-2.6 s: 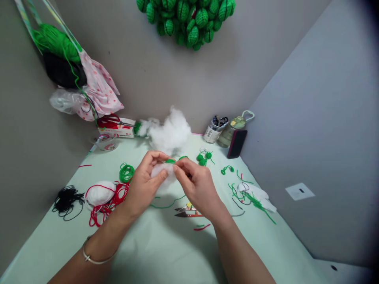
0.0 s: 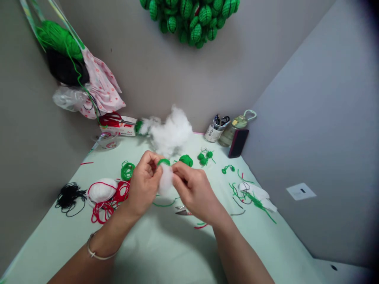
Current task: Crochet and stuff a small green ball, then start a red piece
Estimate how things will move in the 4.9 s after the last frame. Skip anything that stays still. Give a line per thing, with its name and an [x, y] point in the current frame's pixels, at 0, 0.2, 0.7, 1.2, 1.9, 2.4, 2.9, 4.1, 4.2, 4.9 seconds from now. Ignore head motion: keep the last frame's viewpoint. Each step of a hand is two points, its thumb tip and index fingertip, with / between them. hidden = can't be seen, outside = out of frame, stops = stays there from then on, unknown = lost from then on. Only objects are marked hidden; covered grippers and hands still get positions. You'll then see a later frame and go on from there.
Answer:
small green crochet ball: [164, 163] [168, 161] [177, 162] [166, 163] [165, 162] [174, 163] [176, 161] [170, 164] [163, 165] [168, 162]
small tuft of white stuffing: [166, 179] [162, 178] [170, 183] [162, 179] [162, 178] [167, 184] [174, 176] [167, 180] [163, 179] [167, 174]
left hand: [167, 165]/[159, 167] [170, 164]/[160, 159] [175, 168]/[171, 163] [167, 163]/[158, 163] [168, 163]/[158, 163] [176, 170]/[167, 167] [168, 159]/[169, 164] [173, 166]/[162, 165] [167, 163]/[156, 165] [173, 165]/[161, 165]
right hand: [173, 176]/[172, 183] [169, 174]/[175, 183] [182, 171]/[189, 180] [171, 177]/[171, 183] [169, 171]/[172, 178] [180, 173]/[186, 180] [182, 171]/[188, 176] [176, 177]/[175, 182] [174, 183]/[169, 186] [174, 173]/[173, 184]

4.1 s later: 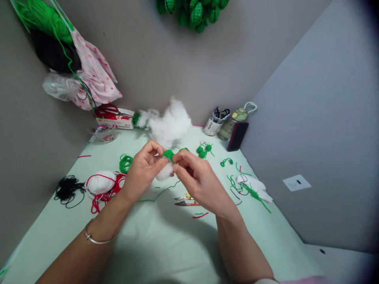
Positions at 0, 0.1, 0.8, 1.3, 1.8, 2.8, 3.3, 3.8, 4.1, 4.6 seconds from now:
small green crochet ball: [168, 155] [162, 156] [167, 153] [167, 152] [170, 153] [176, 154] [163, 158] [173, 152] [162, 155] [174, 151]
small tuft of white stuffing: [165, 170] [162, 170] [165, 165] [167, 166] [169, 166] [171, 171] [161, 174] [170, 166] [161, 168] [174, 165]
left hand: [171, 158]/[160, 157] [165, 154]/[154, 156] [171, 156]/[159, 157] [170, 154]/[158, 156] [172, 157]/[163, 156] [174, 159]/[171, 157] [166, 159]/[158, 158] [174, 157]/[166, 153] [168, 156]/[157, 156] [175, 158]/[167, 154]
right hand: [175, 168]/[173, 173] [173, 174]/[167, 176] [172, 164]/[172, 174] [179, 162]/[186, 171] [176, 158]/[179, 166] [176, 159]/[185, 169] [170, 172]/[172, 176] [175, 157]/[182, 168] [169, 167]/[168, 174] [179, 156]/[182, 166]

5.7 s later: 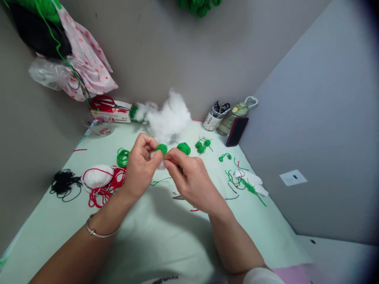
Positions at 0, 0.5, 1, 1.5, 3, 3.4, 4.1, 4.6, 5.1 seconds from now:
small green crochet ball: [162, 149] [166, 148] [167, 145] [168, 152] [161, 145] [165, 148] [169, 147] [171, 147] [162, 151]
small tuft of white stuffing: [158, 160] [165, 160] [166, 156] [167, 163] [154, 151] [159, 154] [170, 157] [169, 156] [160, 163]
left hand: [166, 150]/[155, 148] [166, 148]/[162, 146] [167, 146]/[159, 146] [171, 152]/[161, 150] [166, 146]/[157, 143] [172, 156]/[167, 146] [172, 151]/[171, 142] [173, 150]/[174, 144] [162, 154]/[163, 151]
right hand: [170, 161]/[170, 170] [181, 154]/[188, 153] [170, 153]/[173, 162] [172, 161]/[173, 173] [170, 156]/[174, 165] [166, 152]/[174, 160] [175, 153]/[177, 160] [174, 152]/[184, 162] [165, 165]/[170, 170]

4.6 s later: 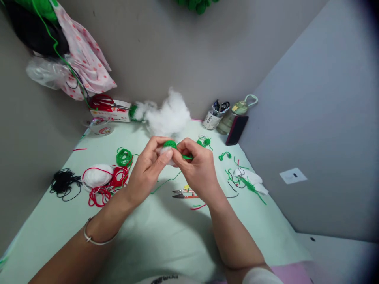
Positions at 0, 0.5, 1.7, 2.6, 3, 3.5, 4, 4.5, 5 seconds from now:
small green crochet ball: [170, 145] [161, 150] [169, 148] [166, 149] [166, 150] [162, 150] [169, 147] [160, 146] [161, 149]
small tuft of white stuffing: [168, 154] [159, 162] [170, 155] [168, 153] [165, 152] hidden hidden hidden hidden
left hand: [171, 148]/[173, 142] [161, 152]/[162, 149] [173, 153]/[175, 146] [173, 152]/[172, 148] [168, 149]/[171, 151] [170, 152]/[167, 151] [172, 149]/[175, 146] [167, 147]/[162, 144] [168, 150]/[164, 147]
right hand: [172, 150]/[183, 160] [164, 163]/[169, 168] [177, 153]/[181, 161] [173, 155]/[175, 164] [170, 158]/[179, 163] [169, 159]/[171, 167] [173, 153]/[180, 160] [163, 149]/[169, 161] [168, 157]/[169, 166]

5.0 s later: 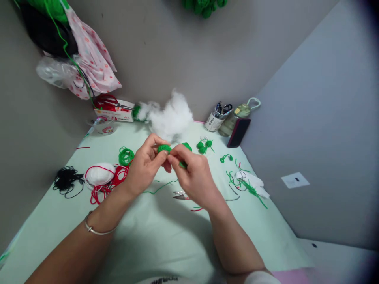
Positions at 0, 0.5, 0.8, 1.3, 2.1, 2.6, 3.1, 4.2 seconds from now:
small green crochet ball: [165, 149] [172, 146] [166, 147] [166, 145] [144, 160] [162, 180] stops
yellow-handled crochet hook: [189, 188] [189, 188] [189, 188] [189, 187] [189, 187] [185, 183] [177, 195] [178, 190]
left hand: [172, 151]/[168, 148] [173, 147]/[178, 141] [171, 149]/[171, 144] [172, 145]/[173, 142] [147, 160]/[151, 153] [165, 182]/[167, 178] stops
right hand: [171, 158]/[172, 167] [173, 151]/[182, 160] [169, 155]/[173, 163] [170, 151]/[174, 161] [199, 187]/[189, 187] [186, 188]/[184, 190] [172, 190]/[164, 193] [174, 187]/[173, 191]

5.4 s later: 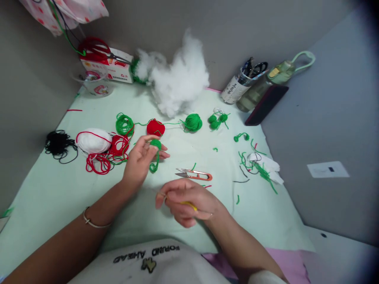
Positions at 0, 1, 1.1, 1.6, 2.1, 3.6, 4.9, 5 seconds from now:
small green crochet ball: [155, 146] [171, 158] [173, 156] [173, 159] [164, 155] [168, 158] stops
yellow-handled crochet hook: [184, 203] [183, 166] [183, 165] [181, 165] [179, 164] [184, 187] [198, 152] [198, 151]
left hand: [161, 145]/[160, 141] [174, 158]/[176, 153] [174, 156]/[178, 153] [177, 160]/[181, 152] [167, 153]/[168, 150] [170, 159]/[172, 155] [174, 159]/[170, 153] [174, 161]/[170, 154]
right hand: [170, 189]/[160, 202] [170, 163]/[177, 170] [172, 159]/[174, 171] [170, 161]/[171, 175] [179, 161]/[168, 166] [172, 170]/[168, 182] [189, 157]/[189, 172] [188, 155]/[189, 164]

